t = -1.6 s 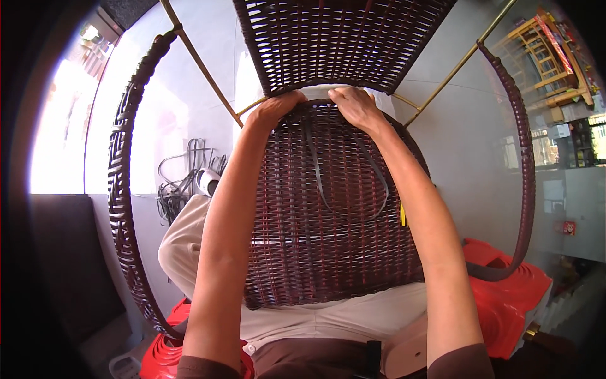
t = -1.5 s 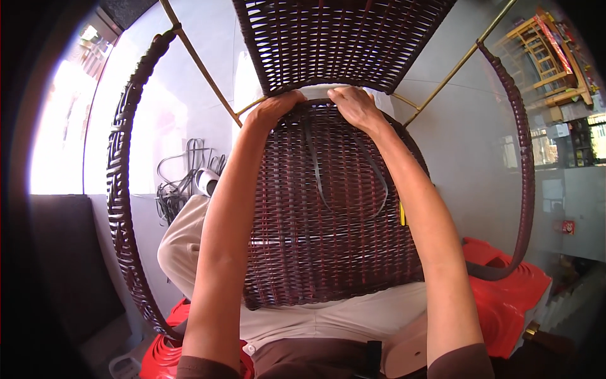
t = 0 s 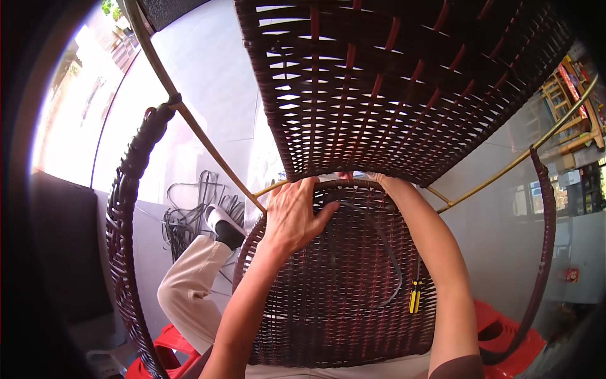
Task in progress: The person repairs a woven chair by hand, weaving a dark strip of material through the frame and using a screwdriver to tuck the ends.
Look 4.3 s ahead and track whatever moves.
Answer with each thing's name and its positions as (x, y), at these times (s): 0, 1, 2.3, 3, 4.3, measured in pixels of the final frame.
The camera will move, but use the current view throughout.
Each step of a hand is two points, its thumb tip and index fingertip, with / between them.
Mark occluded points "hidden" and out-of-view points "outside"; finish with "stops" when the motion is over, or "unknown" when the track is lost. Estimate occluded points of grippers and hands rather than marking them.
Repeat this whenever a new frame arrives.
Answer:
dark weaving strip: (390, 298) (387, 291) (383, 291) (380, 294) (375, 293)
left hand: (331, 199)/(316, 181) (334, 199)/(314, 184) (331, 201)/(317, 186) (328, 200)/(314, 186) (310, 186)/(311, 188)
right hand: (384, 125)/(362, 131) (393, 123)/(375, 123) (394, 143)/(378, 143) (390, 147)/(376, 147) (390, 134)/(377, 133)

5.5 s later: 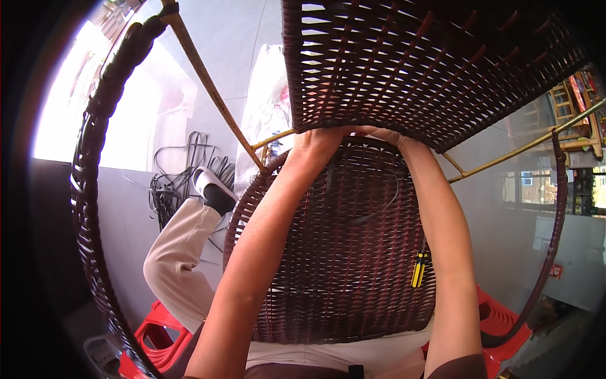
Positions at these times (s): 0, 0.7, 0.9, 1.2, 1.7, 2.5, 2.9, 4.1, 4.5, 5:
dark weaving strip: (367, 217) (324, 164) (321, 155) (319, 128) (335, 126) (331, 157) (349, 129) (352, 127) (349, 124) (316, 152)
left hand: (352, 118)/(341, 93) (333, 194)/(334, 184) (328, 172)/(320, 173) (314, 159)/(305, 164) (333, 136)/(334, 122) (328, 172)/(332, 169) (333, 156)/(343, 149) (321, 151)/(327, 148) (331, 165)/(327, 164) (318, 163)/(322, 151)
right hand: (350, 119)/(361, 97) (392, 78)/(382, 70) (377, 83)/(374, 74) (332, 117)/(345, 100) (345, 102)/(352, 96) (360, 92)/(366, 85) (355, 92)/(368, 74) (352, 90)/(364, 81) (357, 88)/(364, 80) (381, 79)/(382, 73)

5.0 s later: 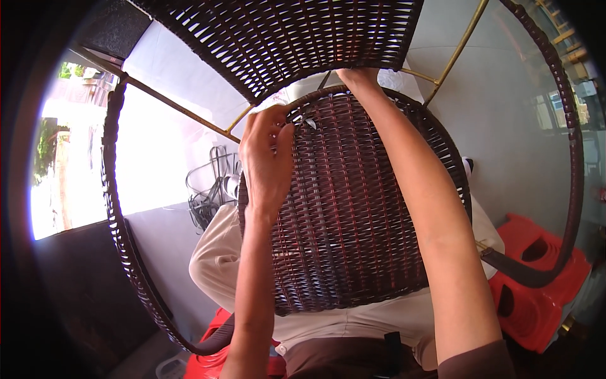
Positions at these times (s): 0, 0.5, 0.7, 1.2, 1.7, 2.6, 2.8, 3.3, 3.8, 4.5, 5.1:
left hand: (290, 125)/(291, 114) (296, 134)/(307, 128) (290, 128)/(296, 123) (308, 134)/(307, 135) (312, 142)/(308, 138) (309, 118)/(310, 112) (307, 122)/(311, 120) (316, 138)/(313, 146) (315, 130)/(311, 139) (320, 131)/(316, 136) (313, 128)/(311, 126)
right hand: (338, 35)/(341, 30) (335, 40)/(337, 32) (336, 38)/(337, 32) (336, 39)/(333, 39) (335, 41)/(337, 42) (337, 40)/(339, 39) (337, 40)/(340, 37) (335, 39)/(334, 28) (339, 31)/(335, 35) (312, 90)/(319, 67) (304, 73)/(297, 57)

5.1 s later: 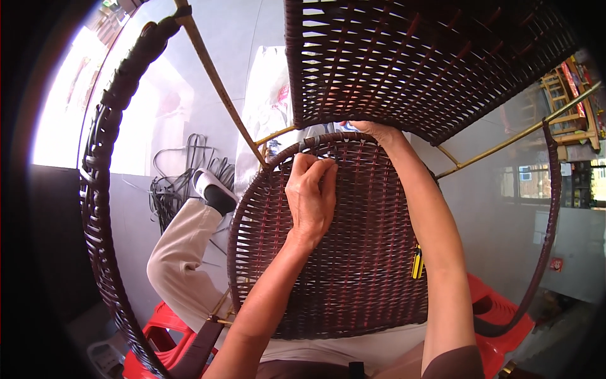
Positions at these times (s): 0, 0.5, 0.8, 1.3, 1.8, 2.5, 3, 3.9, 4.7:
dark woven chair: (348, 199) (348, 199) (348, 199) (348, 199) (343, 200) (325, 199) (335, 199) (336, 203) (331, 197)
dark weaving strip: (329, 158) (331, 156) (324, 158) (319, 147) hidden hidden hidden (325, 143) (324, 149)
left hand: (332, 165)/(330, 161) (328, 165)/(329, 152) (327, 165)/(324, 154) (325, 165)/(323, 154) (317, 145)/(313, 126) (328, 122)/(317, 119) (331, 123)/(322, 118) (321, 146)/(313, 131) (324, 146)/(317, 138)
right hand: (337, 104)/(339, 86) (347, 82)/(344, 79) (363, 75)/(351, 72) (362, 73)/(349, 70) (350, 70)/(343, 62) (345, 73)/(341, 68) (330, 101)/(330, 93) (333, 125)/(327, 134) (328, 147)/(321, 157)

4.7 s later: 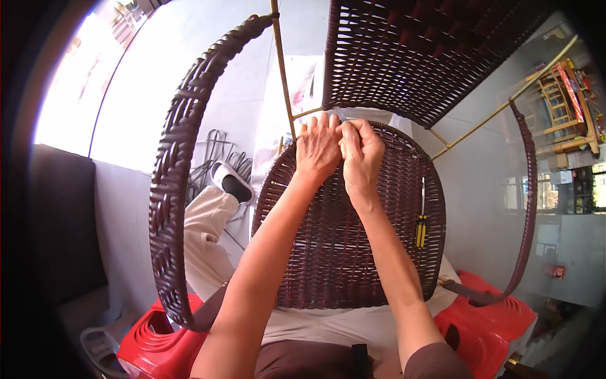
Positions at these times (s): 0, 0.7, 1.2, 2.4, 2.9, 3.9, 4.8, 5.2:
dark woven chair: (341, 185) (353, 188) (353, 188) (353, 188) (353, 188) (361, 180) (358, 185) (354, 182)
dark weaving strip: (341, 128) (353, 268) (342, 260) (363, 248) (377, 172) (444, 238) (459, 179) (443, 143)
left hand: (338, 134)/(332, 127) (328, 204)/(331, 191) (346, 256)/(353, 257) (364, 322)/(368, 323) (340, 127)/(339, 109) (349, 116)/(344, 115) (353, 115)/(344, 116) (355, 115)/(347, 117)
right hand: (344, 126)/(338, 134) (369, 276)/(361, 279) (367, 317)/(361, 314) (361, 187)/(348, 186) (380, 178)/(368, 180) (482, 333)/(480, 329) (407, 170)/(408, 163) (372, 127)/(374, 126)

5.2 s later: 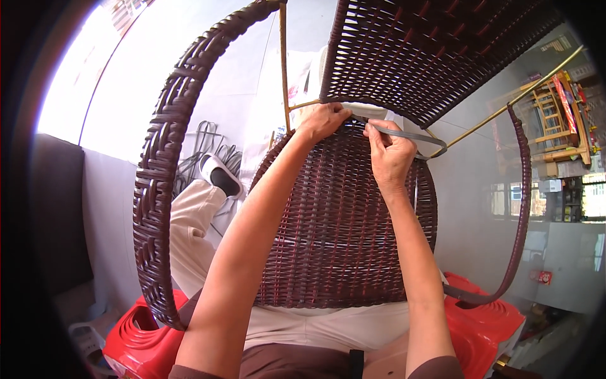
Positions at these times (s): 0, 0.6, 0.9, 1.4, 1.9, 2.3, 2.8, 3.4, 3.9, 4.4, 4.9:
dark weaving strip: (440, 144) (447, 140) (452, 130) (450, 124) (451, 118) (450, 122) (445, 127) (444, 136) (439, 140) (430, 158) (427, 160)
left hand: (351, 111)/(342, 114) (347, 122)/(343, 116) (348, 123)/(340, 117) (346, 128)/(342, 120) (344, 124)/(345, 119) (340, 124)/(344, 126) (343, 121)/(345, 123) (339, 125)/(344, 126) (340, 125)/(344, 125) (342, 124)/(343, 124) (344, 104)/(342, 108)
right hand: (369, 124)/(371, 123) (380, 119)/(381, 118) (378, 119)/(378, 118) (381, 113)/(382, 112) (381, 112)/(381, 110) (376, 115)/(378, 112) (370, 117)/(373, 115) (364, 121)/(366, 118) (362, 123)/(365, 121) (357, 126)/(359, 124) (357, 127)/(357, 123)

